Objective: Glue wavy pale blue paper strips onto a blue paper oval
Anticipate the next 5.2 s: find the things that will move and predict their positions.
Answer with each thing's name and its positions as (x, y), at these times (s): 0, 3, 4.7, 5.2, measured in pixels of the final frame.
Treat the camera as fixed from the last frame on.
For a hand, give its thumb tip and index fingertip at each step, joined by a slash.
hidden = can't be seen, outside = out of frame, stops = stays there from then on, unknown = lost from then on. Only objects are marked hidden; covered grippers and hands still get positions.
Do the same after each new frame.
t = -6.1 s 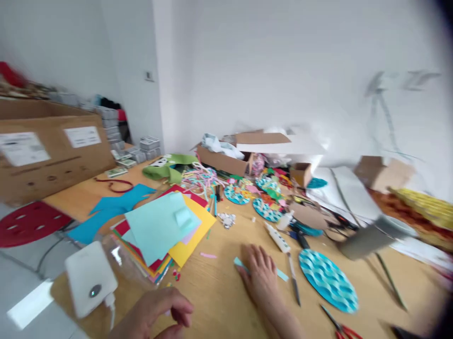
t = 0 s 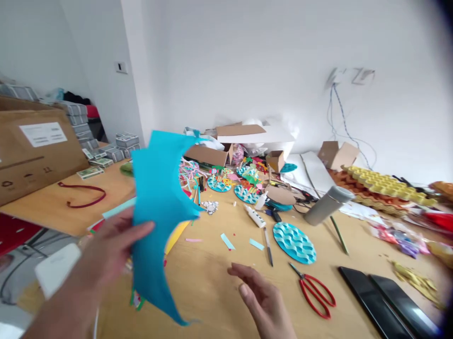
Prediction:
long blue paper sheet: (152, 250) (217, 287) hidden (216, 269)
shorter blue paper sheet with slit: (161, 179) (229, 243) hidden (224, 230)
red-handled scissors: (311, 287) hidden (313, 288) (298, 275)
curved triangular blue paper scrap: hidden (269, 259) hidden (253, 231)
left hand: (153, 219)/(152, 209) (223, 255)/(220, 245) unknown
right hand: (240, 284)/(232, 268) (253, 226)/(251, 235) (325, 300)/(315, 293) unknown

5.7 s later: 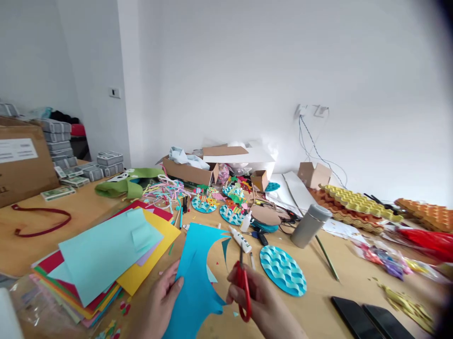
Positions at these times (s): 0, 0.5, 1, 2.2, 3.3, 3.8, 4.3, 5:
long blue paper sheet: (191, 301) (189, 292) (194, 295) (192, 299) (190, 308) (181, 309) (185, 313) (191, 320)
shorter blue paper sheet with slit: (197, 252) (189, 246) (195, 251) (196, 251) (189, 248) (173, 239) (178, 241) (186, 245)
red-handled scissors: (243, 282) (221, 263) (220, 257) (224, 254) (224, 268) (233, 290) (220, 319) (221, 318)
curved triangular blue paper scrap: (226, 248) (217, 239) (226, 242) (222, 245) stops
right hand: (229, 282)/(229, 287) (214, 249)/(212, 273) (218, 238)/(211, 267) (219, 237)/(218, 261) (210, 281)/(219, 275) (217, 287)/(224, 289) (205, 306)/(215, 325) (208, 300)/(218, 331)

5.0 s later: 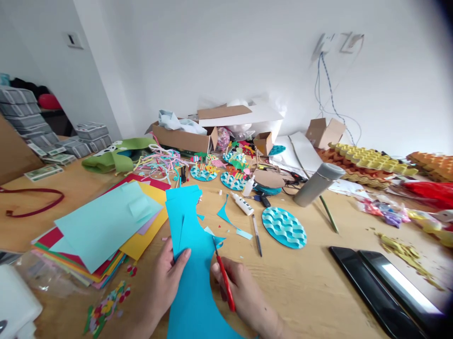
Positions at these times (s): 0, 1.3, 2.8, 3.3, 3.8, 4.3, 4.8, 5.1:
long blue paper sheet: (194, 281) (194, 285) (169, 241) (170, 248) (170, 261) (168, 277) (179, 277) (166, 275)
shorter blue paper sheet with slit: (184, 215) (186, 216) (131, 189) (143, 190) (145, 185) (177, 200) (194, 210) (165, 200)
red-handled scissors: (224, 276) hidden (229, 286) (291, 314) (257, 327) (258, 321) (295, 335) outside
left hand: (192, 246)/(191, 244) (193, 245)/(192, 239) (167, 235)/(163, 225) (169, 239)/(164, 227) (162, 242)/(156, 225) (173, 250)/(175, 234) (189, 257)/(192, 244) (174, 241)/(173, 229)
right hand: (210, 262)/(221, 285) (203, 291)/(219, 284) (215, 269)/(231, 290) (292, 309)/(296, 318) (244, 321)/(248, 308) (251, 310)/(258, 309) unknown

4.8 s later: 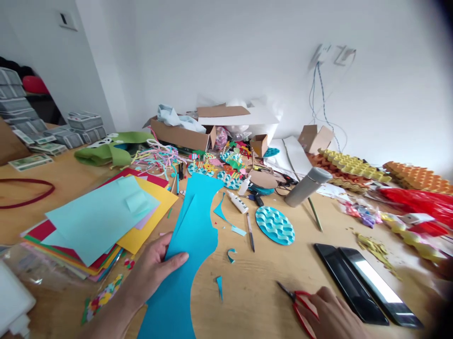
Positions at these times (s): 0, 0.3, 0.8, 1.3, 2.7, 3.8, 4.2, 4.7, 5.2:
long blue paper sheet: (180, 268) (169, 267) (169, 258) (185, 262) (181, 254) (195, 281) (199, 283) (200, 286) (203, 275)
shorter blue paper sheet with slit: (198, 205) (172, 196) (164, 190) (202, 211) (270, 303) (226, 281) stops
red-handled scissors: (278, 303) (293, 304) stops
left hand: (191, 250)/(192, 239) (177, 235)/(174, 224) (172, 233)/(168, 219) (194, 250)/(193, 239) (178, 235)/(180, 236) (188, 250)/(185, 228) (196, 267)/(203, 263) (193, 268)/(202, 270) (185, 280)/(199, 283)

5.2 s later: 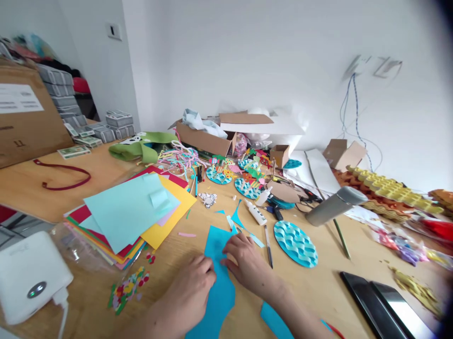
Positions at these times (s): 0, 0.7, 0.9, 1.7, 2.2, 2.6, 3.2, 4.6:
long blue paper sheet: (219, 282) (221, 267) stops
bunch of white paper fish cutouts: (207, 200) (208, 199) (210, 199) (210, 211) (205, 217) (197, 227) stops
single white paper fish cutout: hidden hidden hidden (206, 196) (206, 196) (202, 196) (203, 193) (219, 232)
left hand: (202, 285)/(215, 291) (207, 286)/(212, 286) (205, 285)/(212, 286) (202, 283)/(214, 290) (203, 285)/(215, 288) (205, 288)/(215, 287) (207, 285)/(215, 287) (208, 264)/(218, 265)
right hand: (223, 257)/(221, 254) (207, 205)/(209, 195) (209, 198)/(211, 193) (211, 212)/(214, 210) (203, 213)/(205, 217) (204, 199)/(204, 198) (203, 191)/(205, 188) (229, 236)/(225, 234)

